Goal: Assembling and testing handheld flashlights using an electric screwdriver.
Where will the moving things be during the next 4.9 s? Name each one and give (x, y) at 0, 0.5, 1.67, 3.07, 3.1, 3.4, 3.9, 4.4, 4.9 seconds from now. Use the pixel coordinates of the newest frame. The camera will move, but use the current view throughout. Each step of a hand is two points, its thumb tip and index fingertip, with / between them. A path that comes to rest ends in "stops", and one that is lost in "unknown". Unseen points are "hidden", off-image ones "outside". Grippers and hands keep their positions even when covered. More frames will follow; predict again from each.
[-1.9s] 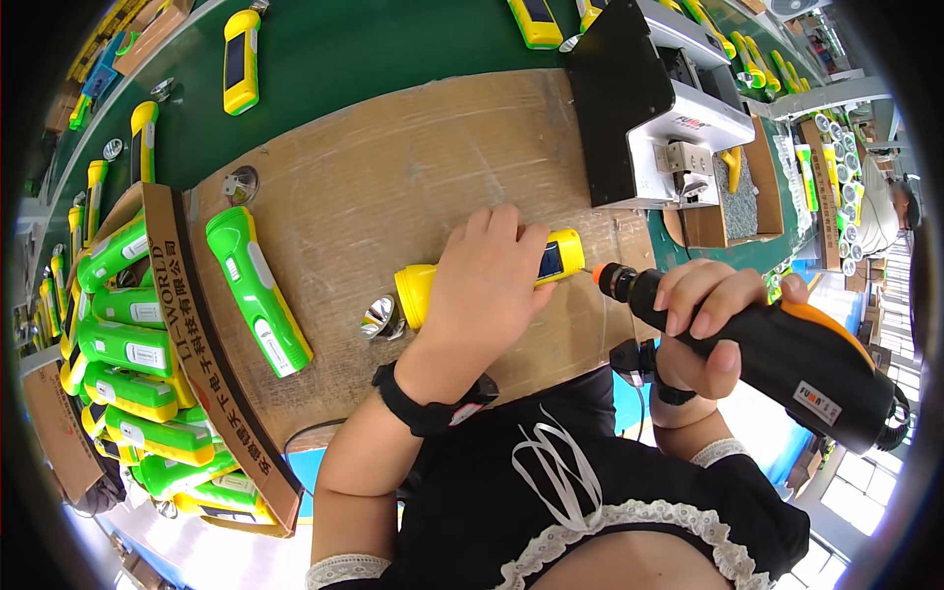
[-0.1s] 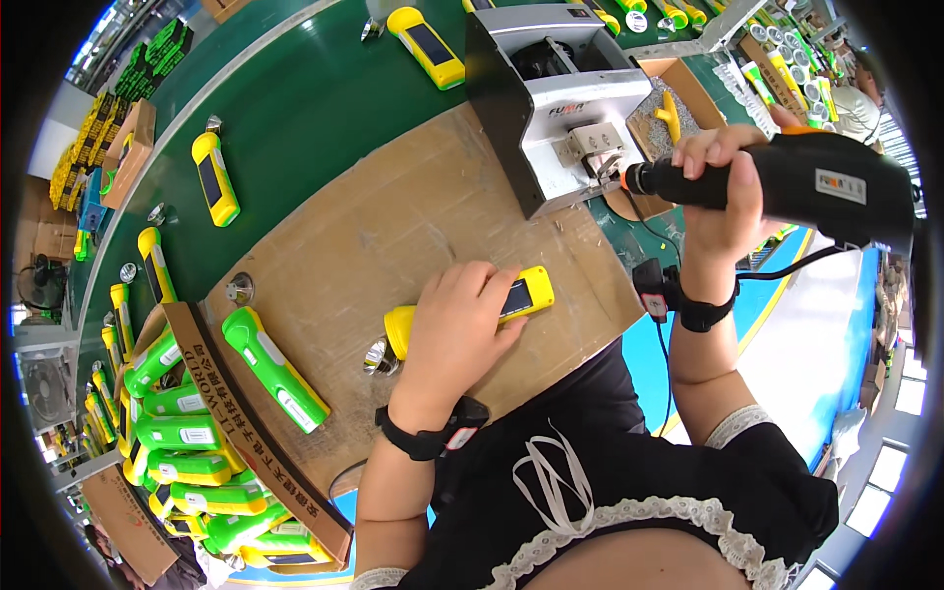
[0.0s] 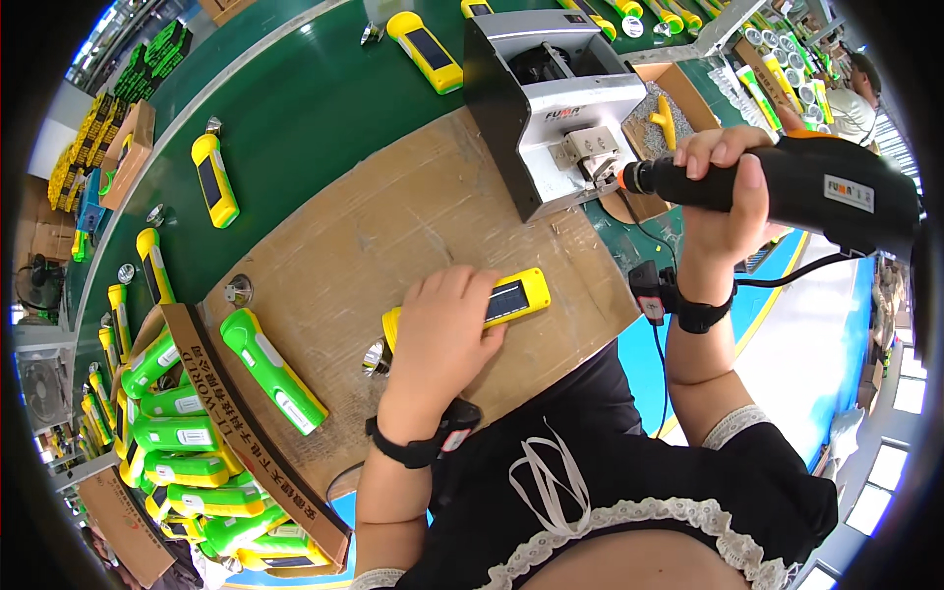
black electric screwdriver: (782, 189) (776, 174) (655, 259) (710, 268) (706, 266) (682, 251) (679, 252) (758, 267) (752, 134)
yellow and green solar flashlight: (469, 310) (464, 283) (505, 295) (477, 306) stops
left hand: (497, 321)/(493, 283) (457, 306)/(435, 273) (505, 311)/(494, 271) (534, 293)/(528, 260) (534, 292)/(527, 260) (544, 292)/(532, 264) (547, 289)/(537, 265) (549, 287)/(538, 258) (551, 293)/(541, 258)
right hand: (747, 162)/(773, 102) (730, 133)/(762, 84) (539, 264)/(581, 153) (626, 272)/(672, 186) (618, 270)/(663, 187) (589, 260)/(622, 198) (584, 267)/(616, 200) (704, 270)/(743, 152) (696, 108)/(731, 57)

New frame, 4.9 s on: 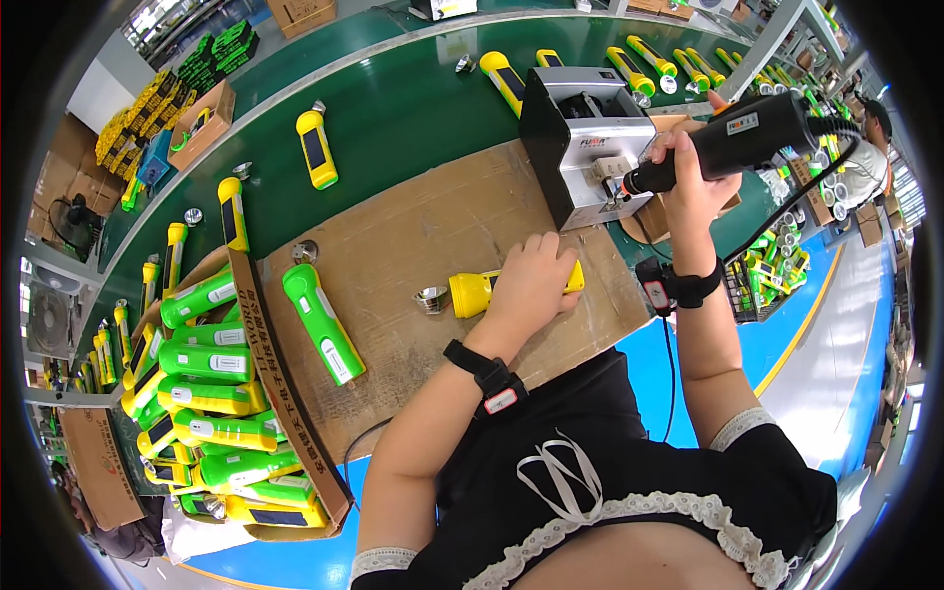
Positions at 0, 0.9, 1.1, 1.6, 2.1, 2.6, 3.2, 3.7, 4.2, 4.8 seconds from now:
black electric screwdriver: (720, 147) (632, 269) (616, 265) (587, 275) (635, 256) (757, 288) (743, 295) (751, 166) (709, 137) (716, 304)
yellow and green solar flashlight: (516, 286) (504, 292) (502, 293) (502, 293) (495, 294) (449, 108) (464, 107) stops
yellow and green solar flashlight: (316, 149) (316, 149) (316, 149) (316, 149) (316, 149) (316, 149) (271, 187) (410, 216) (456, 287) (516, 331)
yellow and green solar flashlight: (233, 214) (233, 214) (233, 214) (233, 214) (233, 214) (233, 214) (246, 195) (346, 231) (369, 277) (369, 277)
left hand: (573, 293)/(567, 262) (509, 309)/(496, 278) (508, 311)/(497, 279) (508, 310)/(497, 278) (490, 318)/(474, 289) (440, 97)/(392, 113) (293, 200)/(258, 222) (401, 262)/(360, 268) (435, 340)/(452, 299) (565, 334)/(538, 308)
right hand: (676, 131)/(704, 95) (571, 293)/(593, 182) (555, 288)/(577, 187) (515, 302)/(530, 226) (559, 289)/(579, 194) (707, 296)/(733, 220) (699, 293)/(727, 242) (705, 156)/(727, 120) (663, 148)/(672, 108) (684, 328)/(700, 234)

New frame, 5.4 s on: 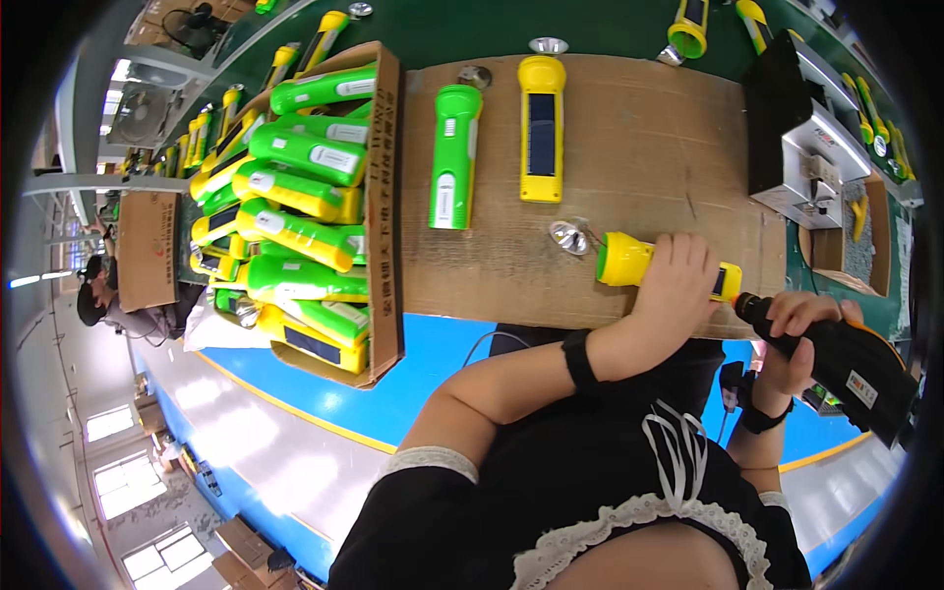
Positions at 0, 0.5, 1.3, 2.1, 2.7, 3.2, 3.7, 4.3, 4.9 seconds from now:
black electric screwdriver: (829, 358) (906, 337) (897, 315) (847, 305) hidden hidden (856, 355) (817, 338) (803, 323)
yellow and green solar flashlight: (671, 270) (655, 274) (660, 278) (659, 273) (671, 268) (684, 261) stops
left hand: (710, 300)/(701, 260) (692, 303)/(686, 258) (692, 307)/(688, 260) (696, 302)/(691, 255) (643, 296)/(652, 243) (653, 290)/(653, 241) (666, 281)/(665, 233) (653, 287)/(669, 240) (648, 283)/(665, 236)

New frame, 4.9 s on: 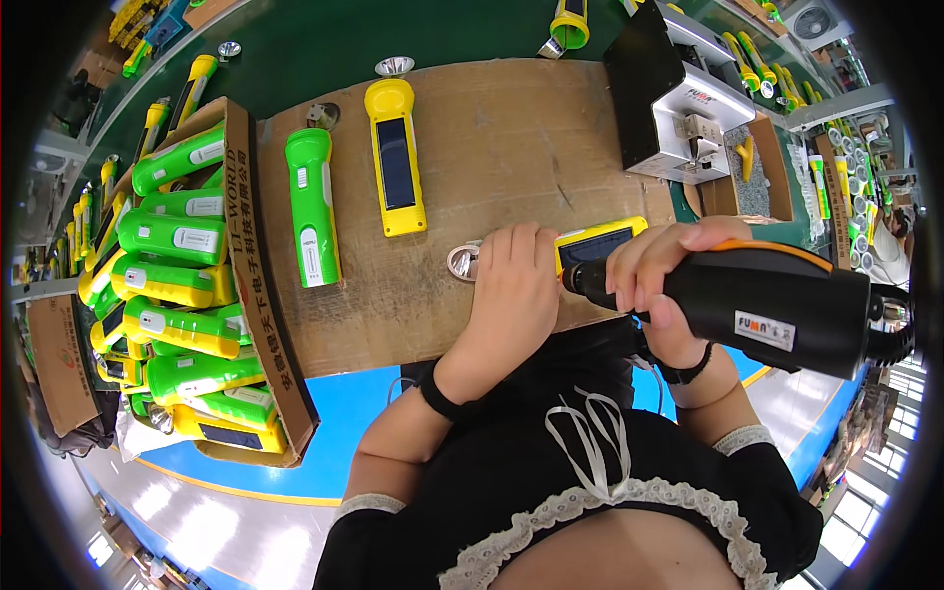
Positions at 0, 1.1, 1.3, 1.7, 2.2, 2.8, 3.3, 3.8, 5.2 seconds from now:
black electric screwdriver: (726, 298) (817, 150) (822, 191) (780, 292) (750, 270) (759, 275) (752, 272) (768, 289) (741, 266)
yellow and green solar flashlight: (572, 252) (596, 266) (593, 266) (583, 267) (569, 273) (567, 271) (568, 270) (577, 266) (595, 278)
left hand: (547, 283)/(553, 233) (528, 293)/(540, 250) (530, 290)/(542, 247) (524, 292)/(549, 241) (530, 295)/(555, 243) (561, 291)/(555, 252) (557, 283)/(555, 255) (552, 263)/(552, 253) (548, 292)/(544, 243)
right hand: (642, 324)/(693, 233) (795, 118)/(812, 93) (808, 173)/(819, 128) (733, 317)/(771, 206) (665, 264)/(712, 185) (689, 277)/(733, 190) (686, 264)/(734, 192) (736, 293)/(769, 209) (662, 269)/(706, 196)

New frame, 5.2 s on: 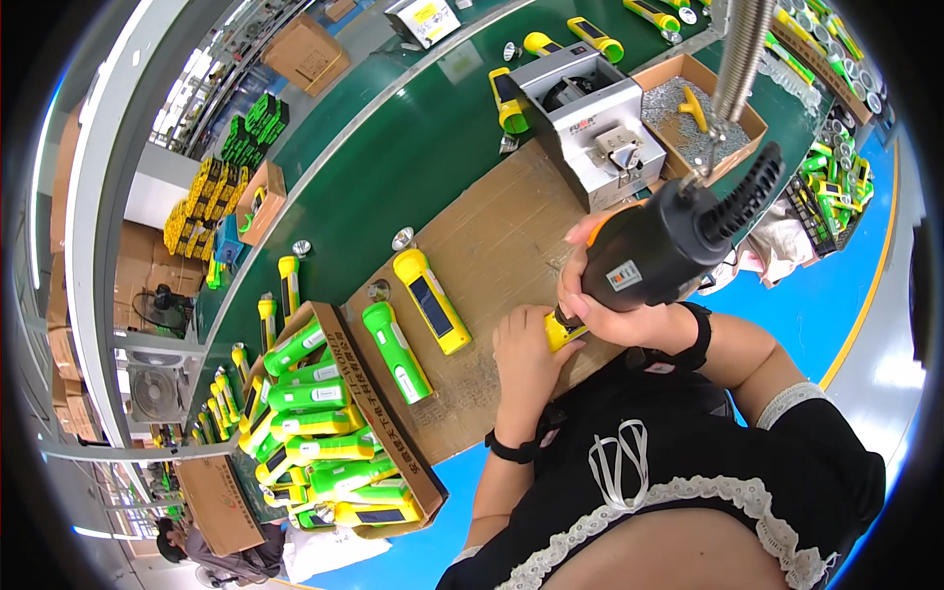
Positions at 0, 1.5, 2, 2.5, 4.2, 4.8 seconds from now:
black electric screwdriver: (642, 258) (741, 230) (745, 117) (677, 83) (728, 129) (697, 104)
yellow and green solar flashlight: (565, 326) (469, 135) (473, 114) stops
yellow and green solar flashlight: (431, 301) (431, 301) (429, 296) (554, 334) (562, 327) (567, 327)
left hand: (578, 343)/(552, 311) (506, 161)/(460, 163) (469, 323)/(446, 303) (590, 344)/(569, 312) (607, 315)/(578, 293) (625, 311)/(607, 282)
right hand: (567, 307)/(569, 236) (672, 261)/(677, 181) (705, 111)/(714, 62) (638, 106)/(631, 58) (682, 117)/(697, 56) (663, 112)/(652, 63)

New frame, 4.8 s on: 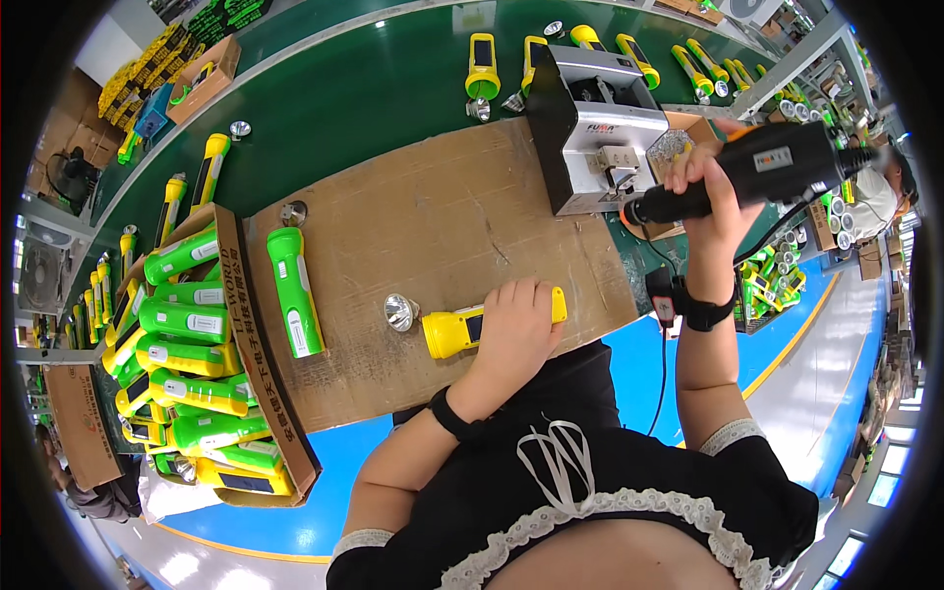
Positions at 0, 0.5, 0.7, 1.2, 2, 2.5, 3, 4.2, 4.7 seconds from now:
black electric screwdriver: (737, 174) (707, 291) (685, 282) (644, 255) (745, 151) (716, 136) (622, 358) (625, 308) (739, 144)
yellow and green solar flashlight: (496, 320) (497, 332) (490, 331) (483, 335) (521, 352) (495, 340) (448, 341) (447, 348) (481, 351)
left hand: (556, 322)/(550, 287) (558, 324)/(553, 290) (555, 322)/(549, 288) (561, 321)/(549, 288) (464, 351)/(446, 315) (486, 331)/(465, 299) (488, 329)/(468, 294) (481, 332)/(464, 295) (473, 340)/(465, 297)
right hand: (708, 164)/(713, 118) (653, 300)/(673, 224) (617, 291)/(644, 223) (586, 266)/(607, 222) (703, 134)/(726, 98) (676, 134)/(689, 96) (578, 375)/(609, 276) (557, 321)/(591, 221) (702, 119)/(728, 91)

